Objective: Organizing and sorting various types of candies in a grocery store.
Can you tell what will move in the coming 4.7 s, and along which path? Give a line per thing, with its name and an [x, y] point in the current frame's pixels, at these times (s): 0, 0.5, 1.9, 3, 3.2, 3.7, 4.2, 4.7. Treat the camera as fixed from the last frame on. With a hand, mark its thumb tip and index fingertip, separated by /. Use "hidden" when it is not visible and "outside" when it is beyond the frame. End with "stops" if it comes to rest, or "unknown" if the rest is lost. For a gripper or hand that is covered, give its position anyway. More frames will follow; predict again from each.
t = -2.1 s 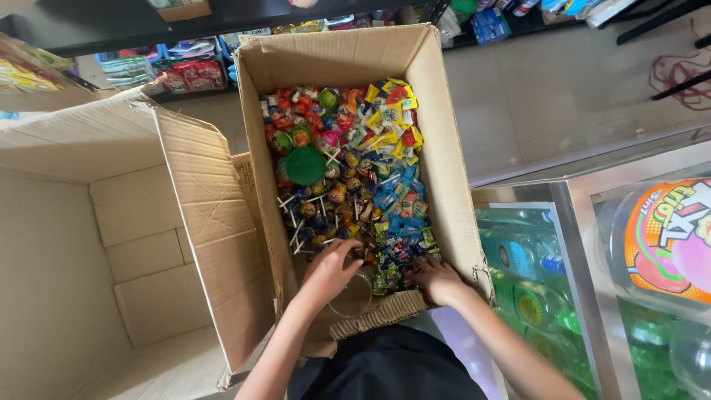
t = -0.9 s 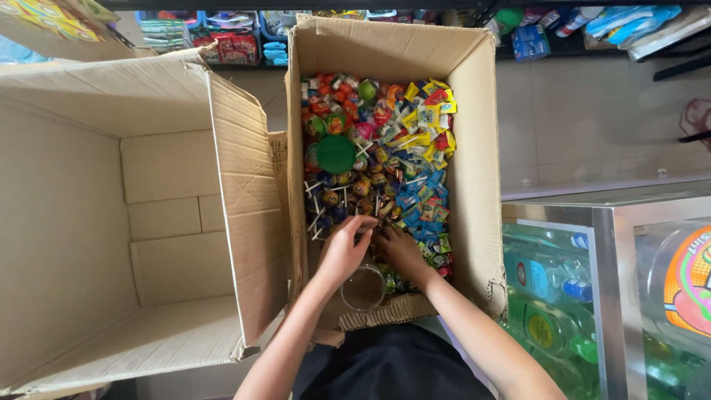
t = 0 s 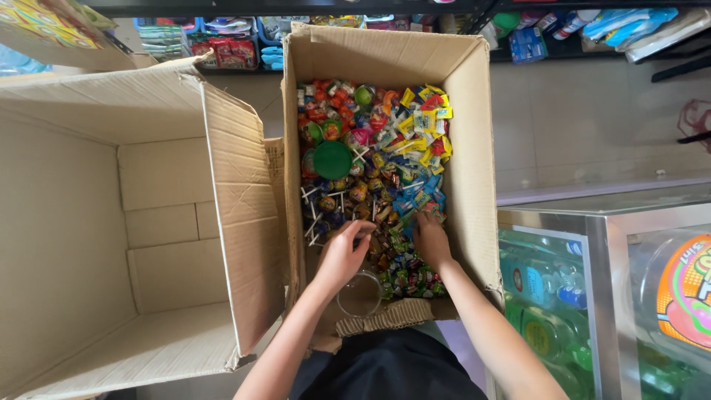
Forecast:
blue Mentos candy packet: hidden hidden [395, 233] [367, 289] hidden hidden hidden hidden
left hand: [369, 238]/[372, 226] [399, 215]/[401, 205] [356, 282]/[359, 272] [362, 270]/[367, 257] [368, 261]/[372, 250] [392, 222]/[388, 215] [394, 206]/[395, 198] [407, 191]/[399, 184]
right hand: [414, 230]/[413, 222] [411, 231]/[416, 210] [408, 234]/[400, 226] [378, 292]/[373, 275] [404, 255]/[401, 250] [423, 190]/[424, 177] [419, 194]/[425, 179] [427, 197]/[432, 190]

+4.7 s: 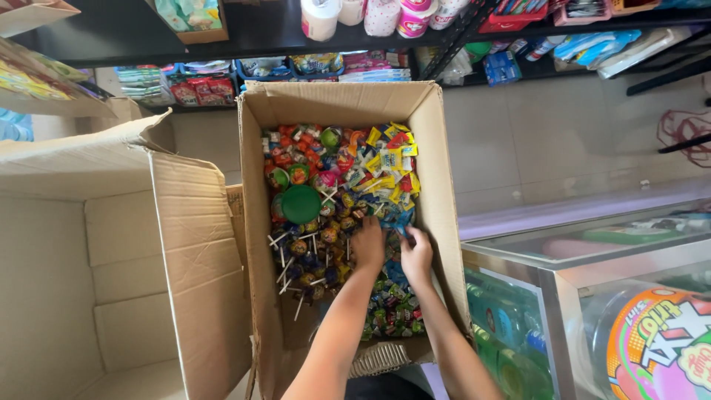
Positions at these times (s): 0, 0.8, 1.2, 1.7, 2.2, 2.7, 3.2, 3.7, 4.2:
blue Mentos candy packet: hidden [348, 280] [317, 342] [334, 361] hidden hidden hidden hidden hidden
blue Mentos candy packet: [404, 231] [378, 272] [341, 339] hidden hidden hidden hidden hidden hidden
left hand: [383, 230]/[374, 224] [335, 280]/[328, 277] [305, 341]/[304, 330] [330, 355]/[329, 347] [344, 351]/[342, 345] [354, 297]/[351, 288] [372, 248]/[371, 238] [379, 223]/[383, 214] [372, 235]/[366, 230]
right hand: [403, 236]/[407, 228] [386, 282]/[386, 276] [355, 343]/[358, 336] [362, 341]/[361, 334] [375, 321]/[374, 315] [377, 239]/[380, 233] [376, 242]/[383, 239] [390, 248]/[392, 244] [395, 263]/[395, 251]

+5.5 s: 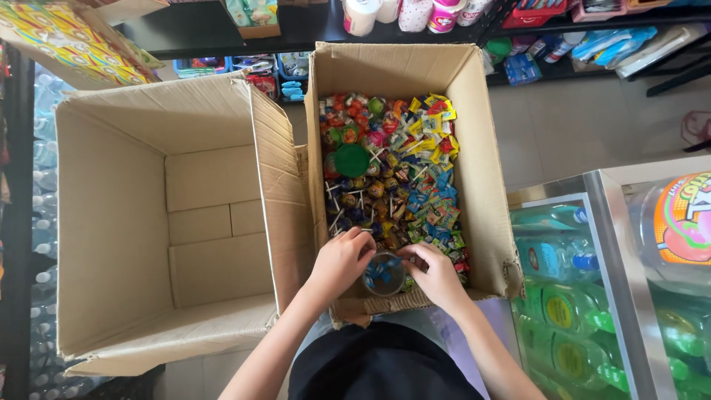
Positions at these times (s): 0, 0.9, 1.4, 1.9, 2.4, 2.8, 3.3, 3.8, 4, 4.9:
blue Mentos candy packet: hidden hidden hidden hidden [407, 198] [386, 247] [383, 271] hidden hidden hidden
blue Mentos candy packet: hidden hidden hidden [429, 193] [425, 194] [417, 224] [399, 260] hidden hidden hidden
left hand: [373, 252]/[368, 249] [404, 211]/[399, 210] [394, 213]/[394, 211] [397, 213]/[398, 216] [406, 210]/[395, 206] [385, 244]/[382, 237] [377, 268]/[381, 261] [378, 276]/[379, 274] [381, 276]/[382, 275] [406, 203]/[407, 199]
right hand: [403, 265]/[399, 254] [428, 219]/[426, 215] [415, 201]/[419, 191] [427, 198]/[426, 193] [433, 196]/[433, 195] [430, 219]/[428, 214] [408, 256]/[405, 249] [402, 260]/[401, 251] [423, 214]/[421, 209] [439, 179]/[440, 170]

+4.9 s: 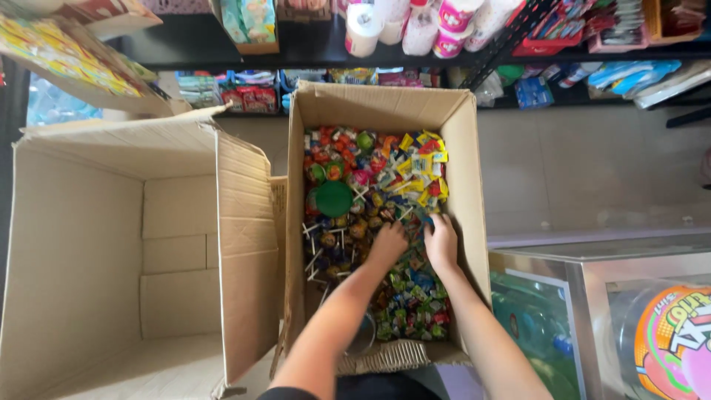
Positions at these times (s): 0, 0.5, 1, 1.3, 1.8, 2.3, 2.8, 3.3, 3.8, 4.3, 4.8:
blue Mentos candy packet: hidden [401, 212] [152, 234] outside hidden hidden hidden hidden hidden hidden hidden
blue Mentos candy packet: [429, 223] [422, 195] [220, 172] outside hidden hidden hidden hidden hidden hidden hidden
left hand: [395, 243]/[396, 239] [400, 225]/[394, 221] [145, 256]/[135, 260] outside unknown
right hand: [429, 224]/[431, 216] [428, 200]/[425, 193] [252, 170]/[238, 153] outside unknown

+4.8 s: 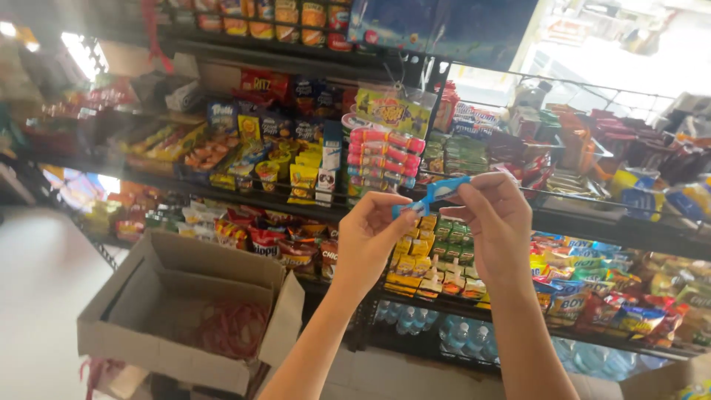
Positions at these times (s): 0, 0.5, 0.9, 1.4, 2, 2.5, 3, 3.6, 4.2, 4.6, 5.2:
blue Mentos candy packet: [409, 210] [391, 201] [399, 197] [394, 200] [407, 206] [394, 212] [374, 213] [291, 302] outside outside hidden
blue Mentos candy packet: [447, 188] [419, 191] [429, 197] [471, 202] [432, 222] [422, 220] [409, 205] [312, 276] outside outside hidden
left hand: [411, 216]/[405, 203] [395, 205]/[392, 193] [403, 203]/[400, 189] [388, 202]/[383, 184] [401, 211]/[398, 201] [396, 212]/[399, 197] [366, 223]/[365, 208] [287, 310]/[287, 303] outside outside unknown
right hand: [469, 187]/[470, 186] [439, 191]/[442, 190] [449, 195]/[452, 192] [490, 207]/[496, 207] [447, 213]/[447, 206] [434, 213]/[430, 206] [427, 204]/[423, 190] [327, 267]/[324, 260] outside outside unknown

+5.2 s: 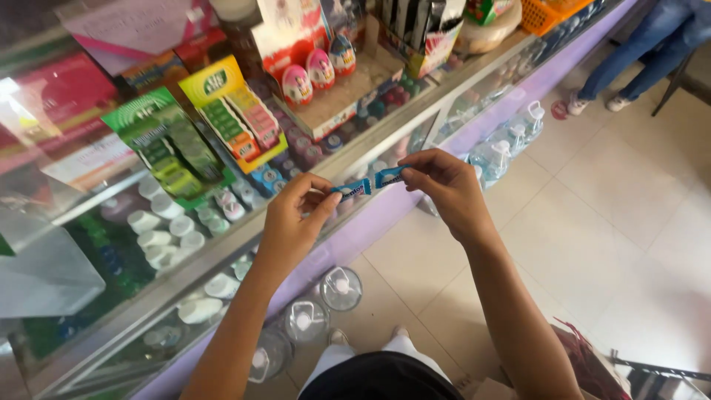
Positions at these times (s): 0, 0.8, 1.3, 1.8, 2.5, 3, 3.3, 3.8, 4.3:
blue Mentos candy packet: [351, 189] [337, 82] [340, 49] [325, 59] [323, 61] [313, 33] [298, 22] [219, 44] outside
blue Mentos candy packet: [390, 177] [376, 65] [402, 72] hidden hidden [349, 31] [330, 29] [247, 36] [39, 148]
left hand: [337, 197]/[330, 196] [329, 86]/[324, 67] [329, 49]/[329, 36] [312, 57]/[317, 45] [314, 74]/[316, 44] [299, 38]/[302, 31] [284, 34]/[293, 23] [205, 66]/[212, 48] outside
right hand: [408, 171]/[404, 163] [389, 61]/[390, 53] [393, 67]/[383, 58] [369, 97]/[339, 73] [345, 79]/[321, 42] [348, 27]/[337, 25] [335, 19]/[331, 6] [264, 23]/[260, 9] [75, 138]/[68, 116]

